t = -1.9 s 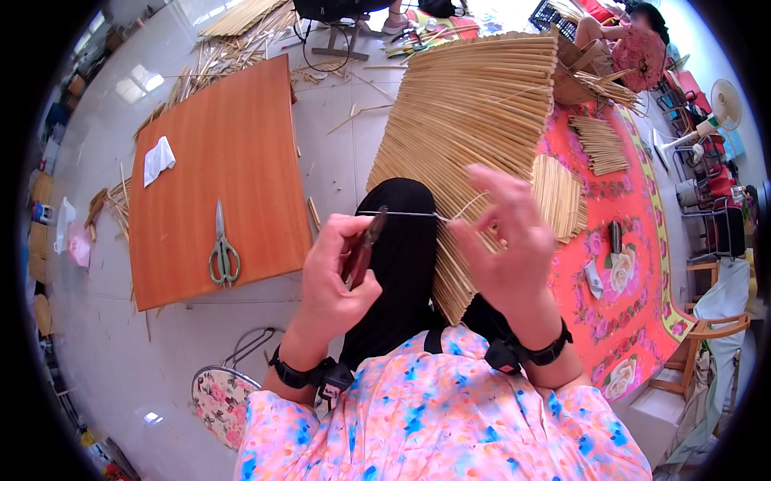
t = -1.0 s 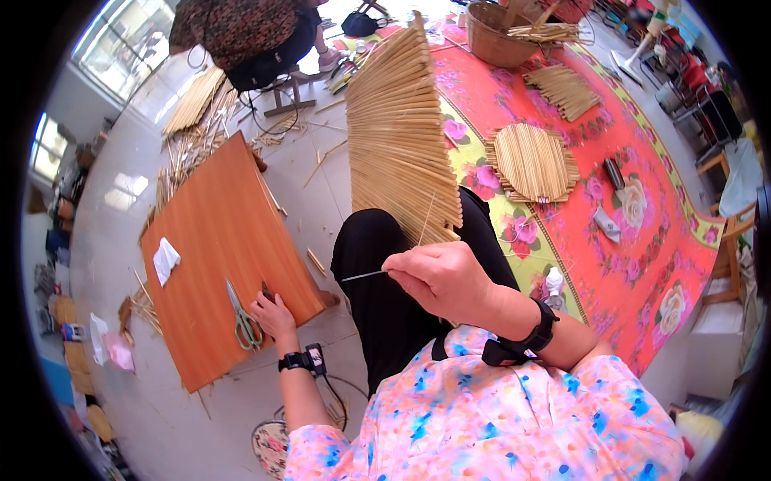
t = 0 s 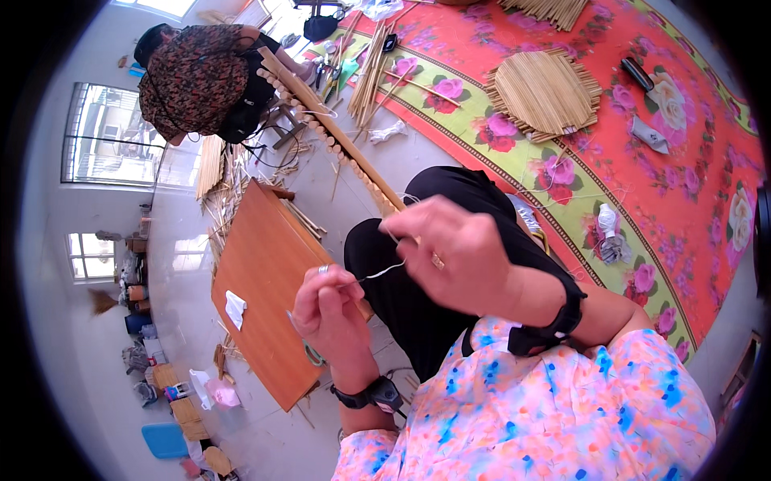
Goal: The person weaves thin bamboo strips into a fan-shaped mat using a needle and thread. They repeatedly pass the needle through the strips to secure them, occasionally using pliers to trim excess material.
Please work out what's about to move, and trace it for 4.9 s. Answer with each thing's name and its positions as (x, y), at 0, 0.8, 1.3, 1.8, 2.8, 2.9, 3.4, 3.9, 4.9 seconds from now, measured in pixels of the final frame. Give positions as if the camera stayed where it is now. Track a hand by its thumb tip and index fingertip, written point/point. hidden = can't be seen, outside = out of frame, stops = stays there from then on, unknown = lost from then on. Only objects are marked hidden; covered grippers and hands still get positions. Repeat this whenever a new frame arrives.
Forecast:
fan-shaped bamboo strip mat: (337, 144) (337, 144) (337, 144) (337, 144) (342, 166) (343, 166) (358, 158) (358, 159) (368, 179)
long metal needle: (359, 280) hidden hidden hidden (326, 222) (327, 222) (287, 240) (300, 275) (409, 242)
white thread: (388, 269) (320, 241) (304, 288) (376, 218) (302, 266) (303, 266) (347, 228) (344, 244) (404, 238)
left hand: (331, 285)/(335, 264) (256, 268)/(262, 274) (219, 333)/(215, 326) (388, 222)/(384, 217) (325, 229)/(346, 241) (326, 230)/(347, 243) (304, 243)/(306, 236) (305, 281)/(300, 260) (402, 262)/(398, 253)
right hand: (407, 240)/(394, 225) (430, 189)/(425, 175) (425, 204)/(420, 184) (434, 205)/(423, 180) (404, 202)/(405, 175) (405, 202)/(405, 173) (402, 169)/(408, 144) (419, 179)/(426, 162) (444, 226)/(451, 222)

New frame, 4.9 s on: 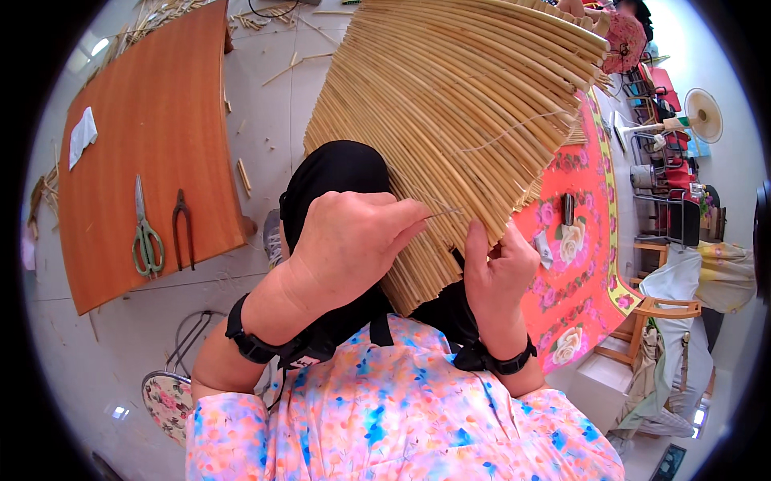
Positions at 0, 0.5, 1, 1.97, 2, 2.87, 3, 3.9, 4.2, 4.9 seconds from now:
fan-shaped bamboo strip mat: (446, 120) (449, 122) (451, 121) (449, 117) (450, 113) (412, 81) (412, 79) (413, 79) (411, 76) (413, 133)
left hand: (414, 224)/(417, 213) (416, 225)/(422, 216) (416, 225)/(422, 217) (397, 225)/(412, 216) (394, 225)/(410, 214) (350, 222)/(358, 213) (348, 224)/(357, 216) (374, 213)/(381, 211) (360, 212)/(370, 179) (470, 64)/(552, 64)
right hand: (471, 221)/(476, 221) (473, 222)/(478, 217) (472, 222)/(479, 214) (443, 237)/(464, 211) (439, 239)/(464, 208) (405, 272)/(439, 213) (405, 274)/(439, 213) (399, 274)/(441, 209) (405, 268)/(440, 207) (400, 233)/(422, 202)

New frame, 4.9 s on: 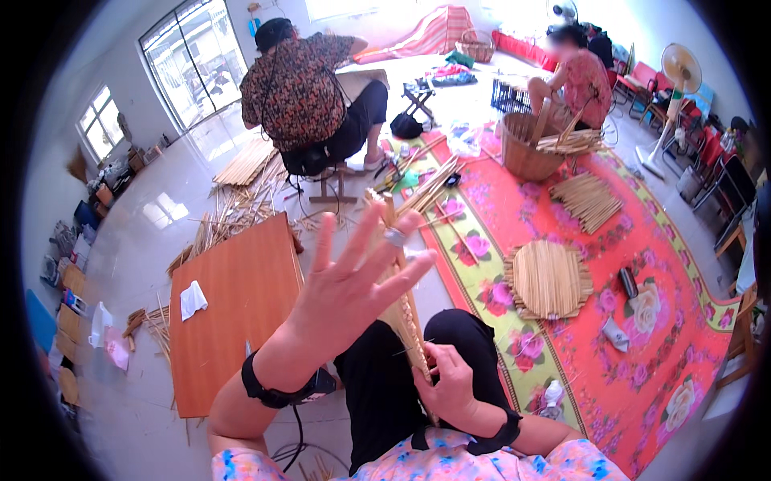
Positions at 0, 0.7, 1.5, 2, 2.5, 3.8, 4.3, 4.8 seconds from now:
fan-shaped bamboo strip mat: (405, 307) (358, 284) (390, 237) (399, 253) (393, 269) (408, 274) (415, 291) (414, 295)
white thread: hidden hidden hidden hidden hidden hidden (440, 349) (396, 407)
left hand: (382, 276)/(416, 252) (328, 241)/(320, 239) (344, 231)/(336, 226) (343, 248)/(335, 243) (370, 229)/(370, 228) (444, 326)/(434, 318) (431, 371)/(429, 373) (363, 461)/(357, 457)
right hand: (417, 370)/(425, 347) (426, 300)/(429, 265) (402, 282)/(401, 270) (452, 255)/(462, 227) (447, 266)/(454, 244) (462, 311)/(462, 316) (461, 330)/(463, 341) (435, 380)/(448, 343)

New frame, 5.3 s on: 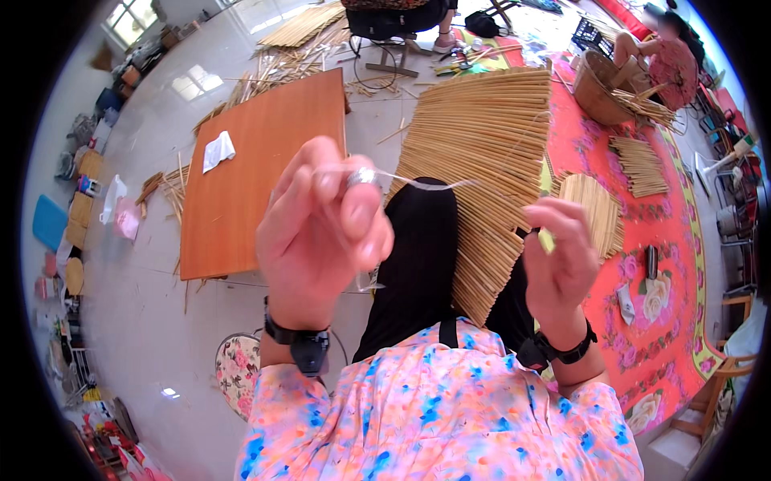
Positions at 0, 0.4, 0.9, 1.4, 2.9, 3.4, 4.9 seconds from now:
white thread: (422, 185) (426, 232) (427, 238) (425, 226) (420, 214) (423, 214) (407, 208)
left hand: (306, 169)/(325, 199) (359, 106)/(391, 120) (358, 191)/(354, 177) (483, 294)/(497, 286) (496, 262)/(495, 247) (505, 258)/(502, 250) (487, 211)/(486, 213)
right hand: (518, 239)/(524, 202) (446, 259)/(433, 273) (489, 282)/(491, 299) (491, 272)/(480, 285) (503, 250)/(512, 256) (508, 244)/(514, 256) (529, 217)/(546, 196)

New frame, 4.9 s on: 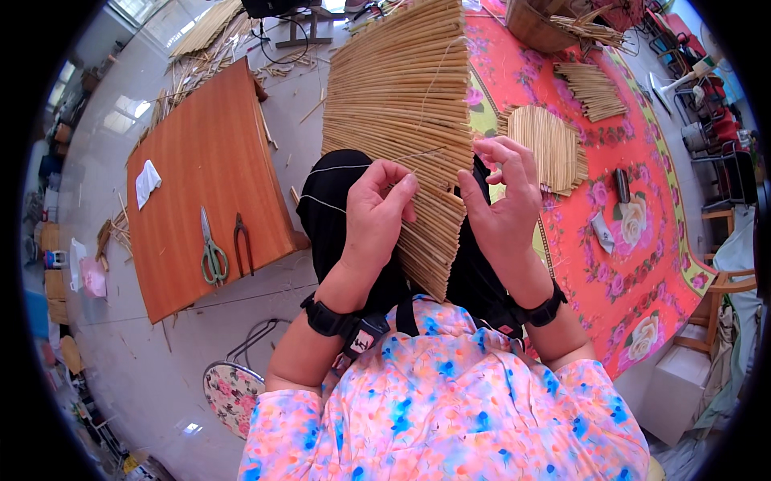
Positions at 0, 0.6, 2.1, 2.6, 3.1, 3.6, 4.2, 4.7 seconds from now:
left hand: (411, 176)/(411, 179) (397, 160)/(397, 158) unknown
right hand: (465, 173)/(480, 143) (461, 175)/(470, 146) (448, 180)/(444, 165) (447, 183)/(446, 166) (443, 174)/(444, 156) stops

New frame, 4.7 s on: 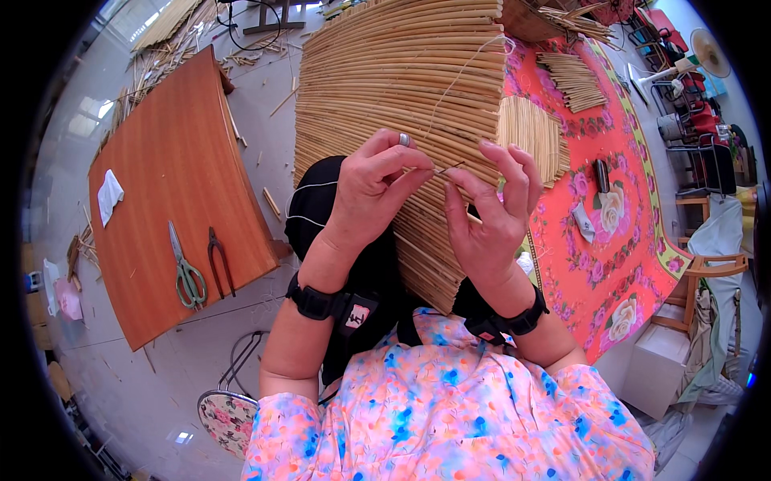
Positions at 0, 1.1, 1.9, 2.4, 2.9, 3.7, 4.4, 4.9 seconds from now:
white thread: (299, 216) (299, 218) (298, 229) (303, 231) (297, 227) stops
left hand: (424, 175)/(425, 165) (427, 177)/(428, 165) (437, 212)/(435, 207) (451, 226)/(454, 215) (419, 172)/(420, 168) (428, 175)/(430, 165) stops
right hand: (456, 183)/(458, 170) (455, 178)/(458, 173) (446, 213)/(457, 195) (459, 210)/(472, 205) (471, 190)/(475, 179) (463, 191)/(467, 178) stops

